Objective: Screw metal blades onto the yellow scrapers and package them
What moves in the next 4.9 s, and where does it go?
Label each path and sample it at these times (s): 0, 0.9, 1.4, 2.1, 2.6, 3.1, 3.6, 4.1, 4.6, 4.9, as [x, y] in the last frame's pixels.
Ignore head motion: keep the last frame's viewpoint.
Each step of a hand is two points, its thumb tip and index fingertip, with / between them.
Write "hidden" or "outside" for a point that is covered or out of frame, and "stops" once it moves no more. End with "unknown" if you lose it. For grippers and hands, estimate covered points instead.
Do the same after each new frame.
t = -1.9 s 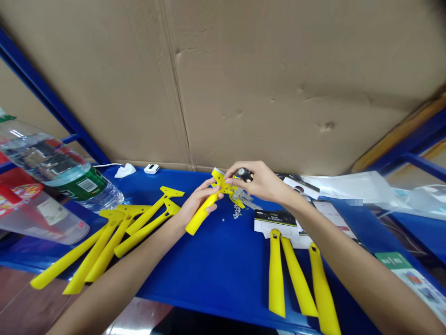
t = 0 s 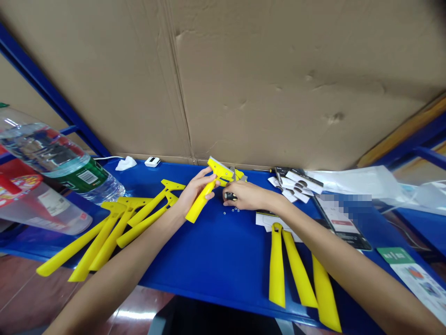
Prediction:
yellow scraper with metal blade: [206, 192] [207, 192] [206, 192] [205, 191] [208, 196] [209, 199] [212, 202] [215, 205] [214, 204] [209, 197]
black and yellow screwdriver: [230, 196] [237, 192] [227, 192] [226, 199] [243, 167] [240, 172] [245, 169] [246, 171] [246, 166] [249, 157]
left hand: [216, 177]/[216, 167] [217, 177]/[217, 165] [216, 176]/[216, 164] [216, 176]/[215, 166] [220, 180]/[220, 168] [223, 183]/[224, 172] [228, 188]/[227, 178] [231, 189]/[230, 180] [229, 187]/[227, 177] [221, 181]/[220, 167]
right hand: [225, 204]/[229, 206] [235, 199]/[234, 201] [224, 196]/[222, 195] [229, 203]/[227, 199] [230, 168]/[227, 170] [226, 173]/[224, 175] [231, 178]/[231, 178] [233, 179]/[232, 180] [230, 176]/[236, 176] [232, 162]/[237, 146]

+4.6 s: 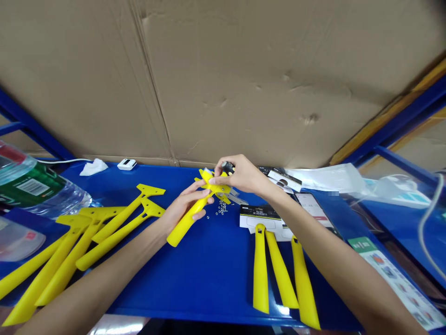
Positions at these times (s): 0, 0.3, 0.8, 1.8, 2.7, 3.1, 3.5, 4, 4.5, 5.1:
yellow scraper with metal blade: [194, 210] [190, 203] [187, 197] [185, 196] [189, 201] [190, 203] [191, 202] [190, 201] [189, 199] [188, 198]
black and yellow screwdriver: [227, 167] [230, 158] [249, 134] [237, 149] [239, 163] [236, 165] [234, 168] [235, 164] [232, 164] [230, 164]
left hand: [210, 191]/[208, 180] [201, 185]/[201, 169] [195, 181]/[195, 167] [192, 179]/[192, 165] [198, 182]/[197, 170] [200, 182]/[198, 174] [202, 184]/[200, 174] [201, 183]/[199, 173] [199, 182]/[197, 171] [197, 180]/[195, 169]
right hand: [210, 179]/[218, 178] [212, 164]/[218, 148] [247, 138]/[264, 114] [235, 156]/[247, 133] [233, 172]/[235, 162] [238, 172]/[233, 166] [235, 176]/[232, 166] [231, 171]/[230, 162] [230, 172]/[222, 147] [236, 171]/[219, 146]

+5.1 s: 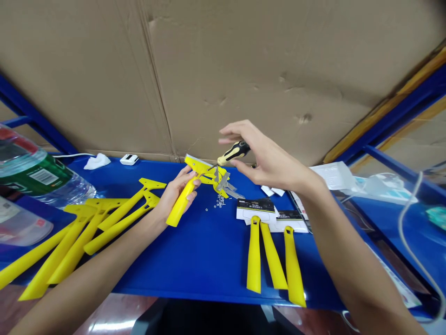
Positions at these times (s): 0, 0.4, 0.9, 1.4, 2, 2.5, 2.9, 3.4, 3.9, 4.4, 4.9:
right hand: [233, 163]/[218, 140] [230, 164]/[221, 140] [227, 170]/[221, 137] [229, 161]/[230, 152] [228, 164]/[231, 154] [226, 163]/[237, 158] [232, 163]/[241, 158] [229, 164]/[242, 157] [229, 163]/[243, 157] [230, 165]/[238, 158] [232, 163]/[233, 154]

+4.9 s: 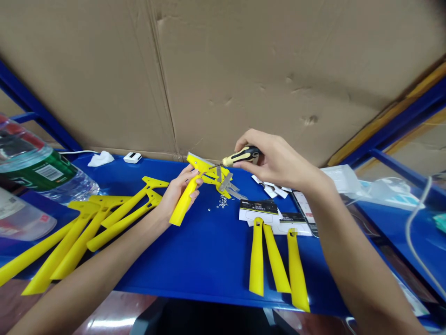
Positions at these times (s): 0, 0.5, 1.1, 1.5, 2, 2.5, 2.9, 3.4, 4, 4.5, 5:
right hand: [238, 164]/[239, 155] [233, 164]/[236, 152] [232, 163]/[232, 147] [231, 161]/[229, 144] [234, 163]/[230, 150] [233, 161]/[234, 155] [235, 162]/[234, 157] [233, 162]/[234, 156] [233, 159]/[233, 154] [234, 155]/[231, 147] [228, 159]/[224, 151]

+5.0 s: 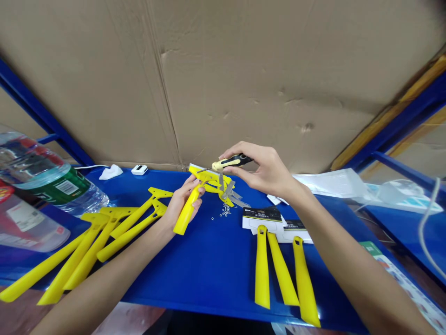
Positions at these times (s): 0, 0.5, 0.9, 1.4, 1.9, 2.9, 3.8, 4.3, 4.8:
left hand: [201, 181]/[199, 169] [205, 183]/[204, 174] [206, 184]/[204, 174] [206, 184]/[203, 175] [207, 186]/[205, 177] [206, 184]/[203, 176] [206, 183]/[204, 174] [206, 184]/[203, 176] [207, 185]/[202, 178]

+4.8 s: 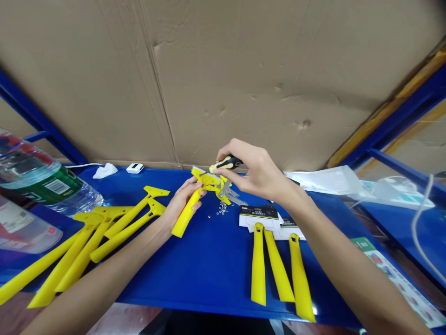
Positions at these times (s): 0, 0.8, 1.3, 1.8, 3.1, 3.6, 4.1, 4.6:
black and yellow screwdriver: [221, 166] [223, 164] [225, 163] [226, 166] [230, 164] [226, 164] stops
right hand: [218, 169]/[220, 164] [219, 167]/[227, 161] [220, 166]/[226, 164] [220, 169]/[223, 170] [225, 171]/[226, 155] [225, 169]/[224, 160] [223, 169]/[222, 151] [220, 167]/[218, 152]

